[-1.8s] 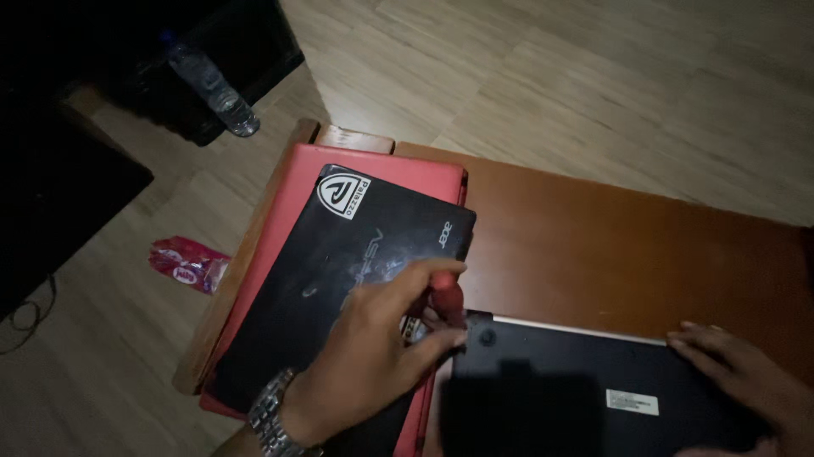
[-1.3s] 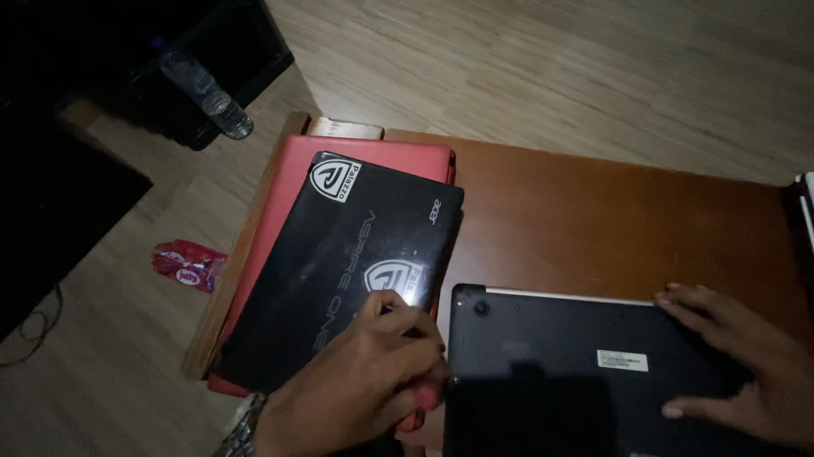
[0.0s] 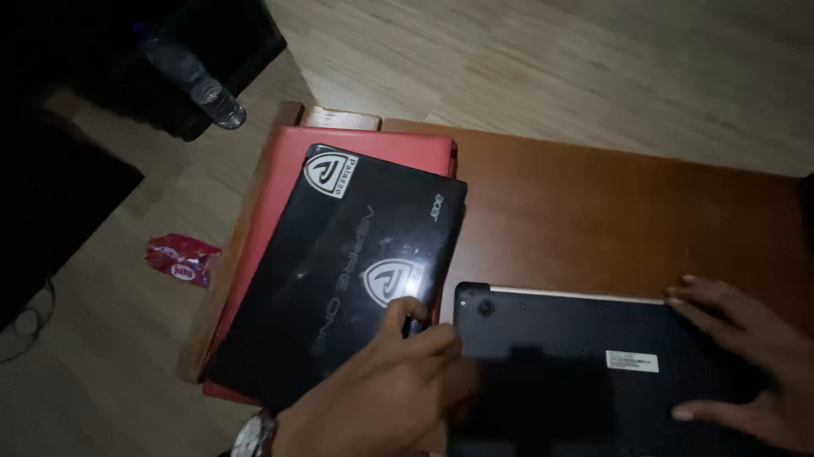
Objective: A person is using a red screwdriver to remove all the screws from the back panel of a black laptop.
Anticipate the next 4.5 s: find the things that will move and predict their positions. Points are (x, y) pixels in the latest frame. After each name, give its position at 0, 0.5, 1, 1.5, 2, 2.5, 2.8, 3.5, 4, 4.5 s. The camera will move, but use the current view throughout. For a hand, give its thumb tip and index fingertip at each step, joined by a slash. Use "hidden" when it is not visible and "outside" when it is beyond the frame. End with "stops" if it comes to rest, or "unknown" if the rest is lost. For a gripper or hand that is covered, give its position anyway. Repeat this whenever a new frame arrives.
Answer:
red-handled screwdriver: (454, 387) (474, 380) (468, 382) (454, 383) (458, 375) (452, 383) (452, 376) (455, 369) (451, 339) (457, 330)
left hand: (468, 386)/(462, 396) (458, 388)/(463, 386) (478, 408)/(467, 371) (485, 407)/(466, 378) (472, 396)/(473, 365) (467, 403)/(475, 377) (473, 397)/(471, 367) (482, 398)/(467, 363) (484, 385)/(442, 358) (491, 368)/(478, 350)
right hand: (674, 411)/(667, 297) (460, 422)/(477, 358) (449, 423)/(448, 370) (435, 424)/(442, 394) (431, 424)/(438, 405) (454, 426)/(445, 408) (456, 411)/(444, 388) (455, 422)/(452, 382) (485, 422)/(478, 370) (554, 407)/(561, 417)

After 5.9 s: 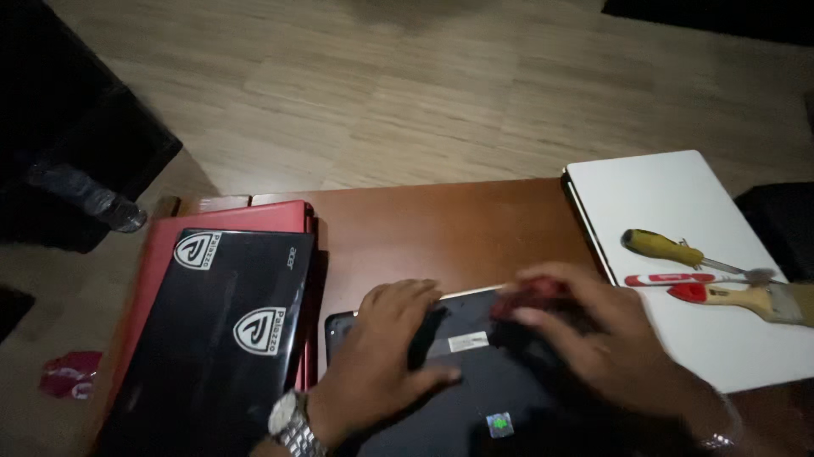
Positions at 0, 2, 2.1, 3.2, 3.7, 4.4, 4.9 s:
red-handled screwdriver: (524, 300) outside outside (717, 265) (572, 351) (395, 311) (366, 318)
right hand: (521, 320)/(519, 280) (806, 217)/outside (791, 219)/outside (693, 265)/(738, 248) (582, 348)/(559, 353) (407, 332)/(397, 292) (375, 333)/(364, 298)

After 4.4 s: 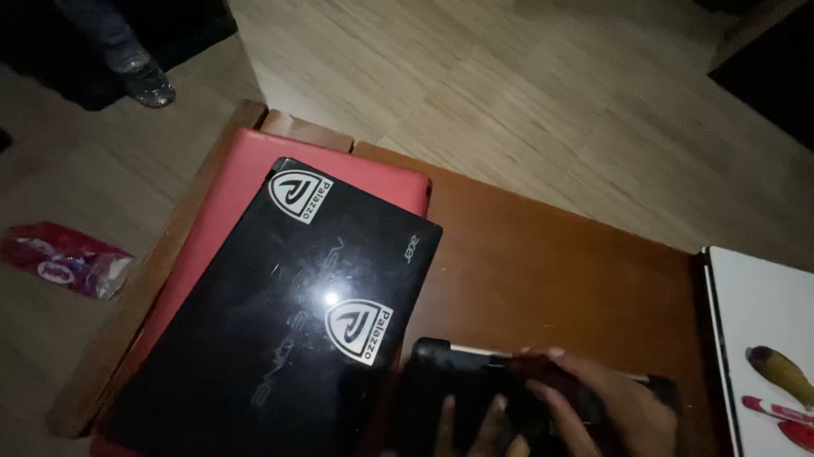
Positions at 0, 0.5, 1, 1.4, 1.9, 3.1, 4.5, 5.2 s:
red-handled screwdriver: (529, 367) (511, 373) (502, 392) (511, 370) (512, 372) (510, 358) (621, 428) hidden
left hand: (526, 447)/(534, 424) (526, 450)/(520, 449) (475, 385)/(479, 362) (502, 383)/(505, 381) (511, 382)/(529, 369) (516, 381)/(516, 361) (515, 403)/(502, 389) (532, 424)/outside
right hand: (532, 394)/(545, 350) (513, 392)/(522, 353) (507, 417)/(495, 386) (531, 408)/(513, 371) (527, 399)/(518, 372) (524, 399)/(517, 356) (631, 441)/(665, 405) outside

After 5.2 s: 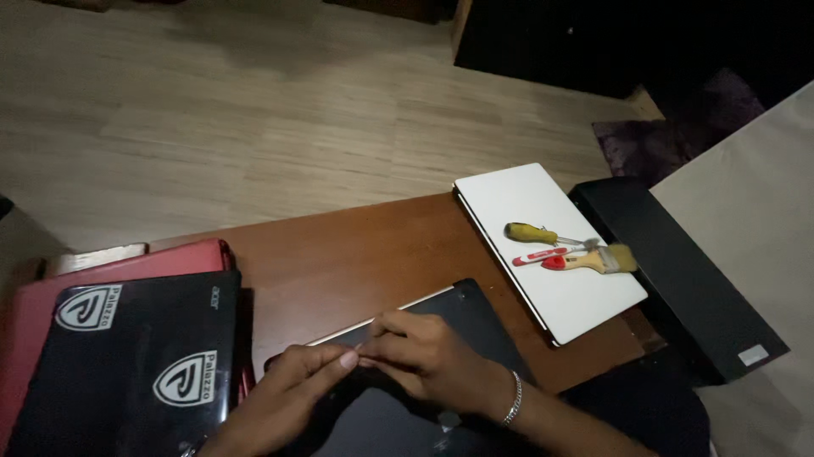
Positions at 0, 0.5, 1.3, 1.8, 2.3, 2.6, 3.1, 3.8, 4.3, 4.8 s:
red-handled screwdriver: hidden hidden (534, 246) (490, 328) (450, 318) (418, 292) (413, 294) (394, 298) (402, 297) (402, 300)
left hand: (357, 356)/(355, 391) (409, 442)/(420, 348) (384, 397)/(403, 344) (386, 456)/(387, 330) (398, 371)/(396, 343) (412, 397)/(396, 342) (398, 388)/(396, 345) (403, 313)/(402, 300) (408, 316)/(412, 297) (407, 318)/(404, 290)
right hand: (362, 362)/(361, 354) (496, 281)/(507, 280) (531, 263)/(516, 219) (487, 349)/(483, 321) (452, 341)/(453, 295) (412, 314)/(412, 274) (404, 314)/(405, 281) (408, 303)/(389, 277) (413, 300)/(399, 284) (411, 312)/(401, 287)

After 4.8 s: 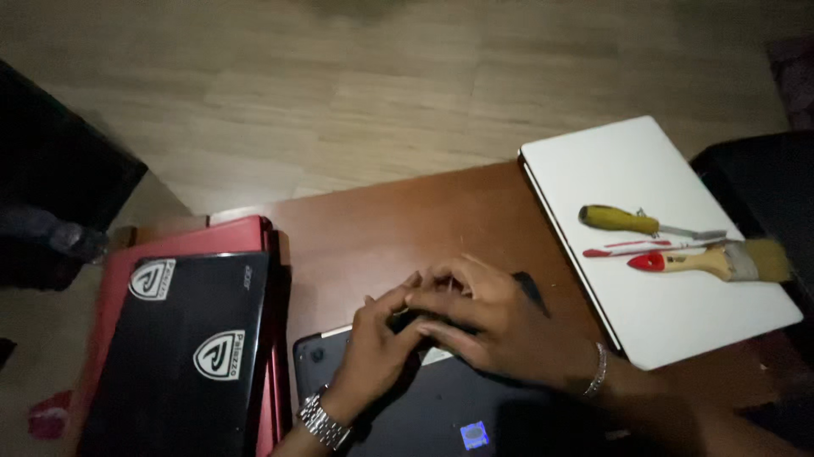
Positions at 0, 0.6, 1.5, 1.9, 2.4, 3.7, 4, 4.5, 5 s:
red-handled screwdriver: (422, 305) (415, 305) (427, 303) (416, 295) (424, 304) (421, 295) (427, 296) (419, 306) (452, 286)
left hand: (434, 319)/(436, 286) (439, 311)/(434, 294) (437, 313)/(447, 299) (431, 323)/(433, 299) (438, 315)/(441, 296) (437, 315)/(437, 298) (440, 315)/(434, 302) (434, 315)/(431, 286) (428, 320)/(435, 306)
right hand: (420, 328)/(407, 298) (424, 314)/(410, 294) (435, 310)/(413, 286) (411, 330)/(405, 300) (433, 312)/(407, 289) (426, 321)/(405, 299) (444, 318)/(407, 305) (433, 312)/(416, 289) (449, 297)/(437, 272)

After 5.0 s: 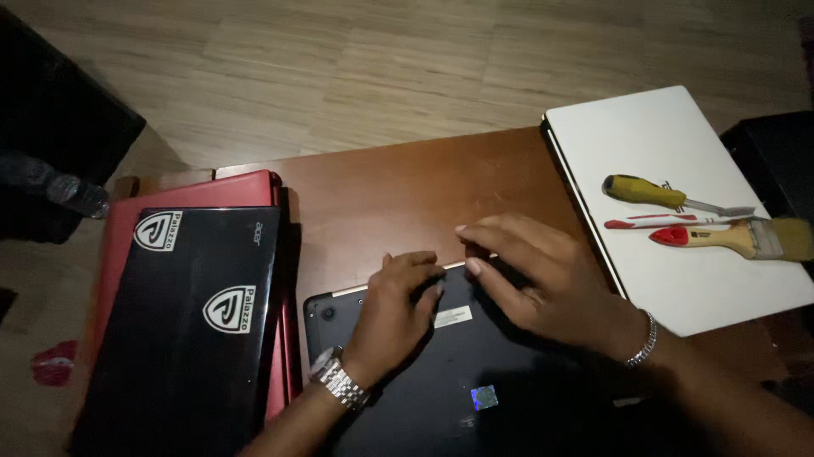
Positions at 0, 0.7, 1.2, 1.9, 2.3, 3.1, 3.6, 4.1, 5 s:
red-handled screwdriver: (476, 250) (486, 244) (543, 225) (697, 162) (695, 186) (577, 233) (564, 241) (569, 237) (557, 242)
left hand: (441, 286)/(449, 272) (438, 275)/(442, 281) (450, 262)/(449, 257) (541, 228)/(546, 226) (491, 302)/(475, 247) (446, 294)/(451, 277) (446, 295)/(451, 277) (478, 360)/(448, 276) (545, 258)/(543, 251)
right hand: (471, 261)/(461, 235) (482, 270)/(459, 261) (531, 252)/(516, 240) (675, 178)/(660, 148) (645, 201)/(693, 141) (579, 253)/(578, 213) (558, 254)/(555, 226) (553, 251)/(561, 232) (564, 256)/(546, 227)

